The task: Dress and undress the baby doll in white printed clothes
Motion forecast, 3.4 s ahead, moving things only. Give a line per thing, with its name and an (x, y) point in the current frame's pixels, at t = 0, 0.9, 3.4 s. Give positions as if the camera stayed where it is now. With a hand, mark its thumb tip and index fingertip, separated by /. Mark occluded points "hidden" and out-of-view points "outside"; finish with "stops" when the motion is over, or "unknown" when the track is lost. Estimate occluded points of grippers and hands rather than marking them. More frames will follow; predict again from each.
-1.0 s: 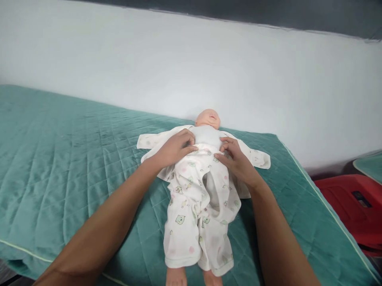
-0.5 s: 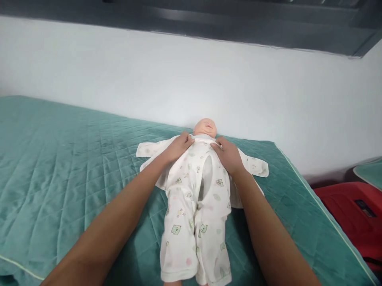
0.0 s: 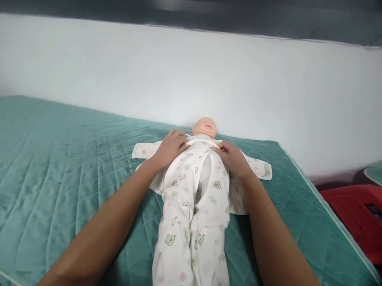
right hand: (213, 147)/(218, 153) (216, 141)/(211, 140) (215, 167)/(214, 163)

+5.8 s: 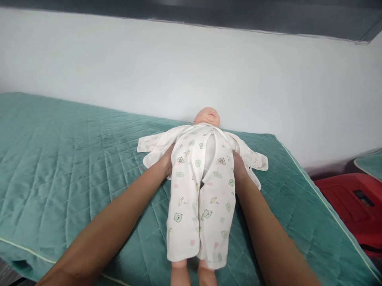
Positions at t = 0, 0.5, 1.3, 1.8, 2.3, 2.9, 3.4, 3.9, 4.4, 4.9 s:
white printed baby pants: (202, 191) (202, 189) (201, 191) (201, 190) (201, 191) (202, 191) (200, 187) (198, 188) (198, 192) (200, 202)
left hand: (190, 143)/(195, 144) (188, 145)/(189, 145) (195, 130)/(190, 135) (191, 128)/(186, 132) (191, 129)/(190, 132) (194, 128)/(190, 131) (172, 152)/(178, 149) (176, 250)/(179, 239) (173, 252)/(175, 257) (163, 259)/(164, 264)
right hand: (220, 149)/(220, 152) (227, 143)/(216, 143) (217, 132)/(219, 135) (219, 135)/(223, 141) (218, 133)/(218, 135) (213, 130)/(218, 135) (225, 160)/(223, 149) (197, 241)/(192, 244) (193, 252)/(189, 257) (200, 274)/outside

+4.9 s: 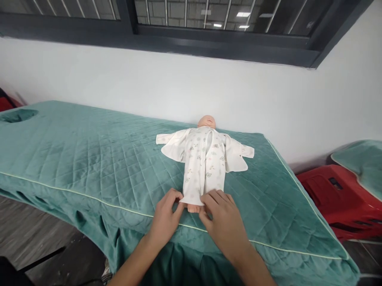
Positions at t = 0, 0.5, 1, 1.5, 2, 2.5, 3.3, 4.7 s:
left hand: (183, 198)/(184, 202) (199, 200)/(204, 191) (211, 197)/(213, 194) (207, 198)/(213, 198) (209, 201)/(217, 199) (184, 208)/(190, 200) (184, 206)/(188, 204) (201, 206)/(205, 196)
right hand: (205, 205)/(202, 208) (223, 206)/(221, 195) (220, 198)/(217, 199) (219, 205)/(218, 203) (227, 214)/(227, 218) (224, 216)/(225, 207) (201, 201)/(197, 197) (223, 218)/(217, 203)

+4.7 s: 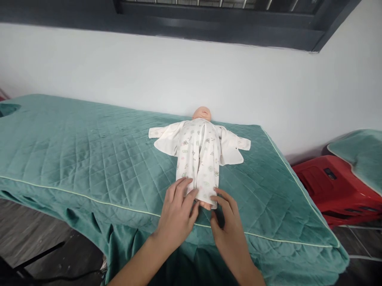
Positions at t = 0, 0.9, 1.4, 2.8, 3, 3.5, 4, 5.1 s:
left hand: (194, 200)/(198, 190) (194, 203)/(199, 198) (177, 206)/(176, 196) (177, 204)/(179, 192) (184, 201)/(187, 190) (181, 200)/(186, 196) (172, 167)/(175, 158) (193, 157)/(195, 150)
right hand: (216, 211)/(211, 197) (216, 211)/(215, 208) (209, 209)/(207, 199) (199, 203)/(195, 199) (204, 204)/(200, 198) (209, 205)/(205, 204) (224, 177)/(220, 172) (211, 162)/(206, 159)

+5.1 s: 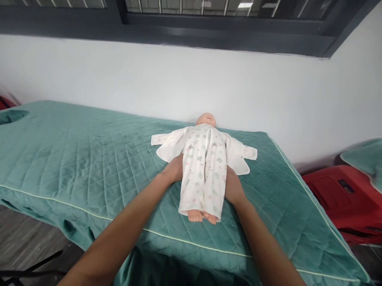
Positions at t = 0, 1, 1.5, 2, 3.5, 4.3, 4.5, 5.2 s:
left hand: (196, 167)/(198, 159) (173, 168)/(183, 172) (165, 155)/(161, 150) (162, 151)/(161, 152) (204, 127)/(205, 131) (203, 127)/(204, 129) (204, 124)/(206, 125) (207, 126)/(208, 125)
right hand: (215, 173)/(210, 170) (221, 180)/(217, 183) (243, 167)/(244, 164) (244, 146)/(244, 148) (207, 128)/(212, 132) (211, 127)/(208, 128) (213, 126)/(209, 126) (209, 126)/(208, 127)

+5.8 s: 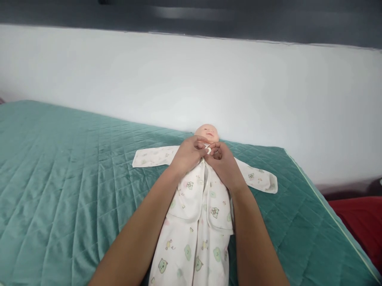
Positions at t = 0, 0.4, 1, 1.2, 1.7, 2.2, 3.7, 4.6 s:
left hand: (208, 150)/(210, 142) (206, 152)/(210, 143) (203, 148)/(212, 147) (203, 148)/(213, 147) (202, 147)/(211, 147) (203, 147)/(212, 147) (202, 149)/(209, 153) (207, 162)/(207, 164)
right hand: (206, 153)/(209, 150) (205, 154)/(209, 150) (215, 152)/(211, 150) (217, 151)/(211, 149) (219, 151)/(211, 150) (217, 154)/(205, 152) (213, 158)/(221, 169) (211, 164)/(210, 165)

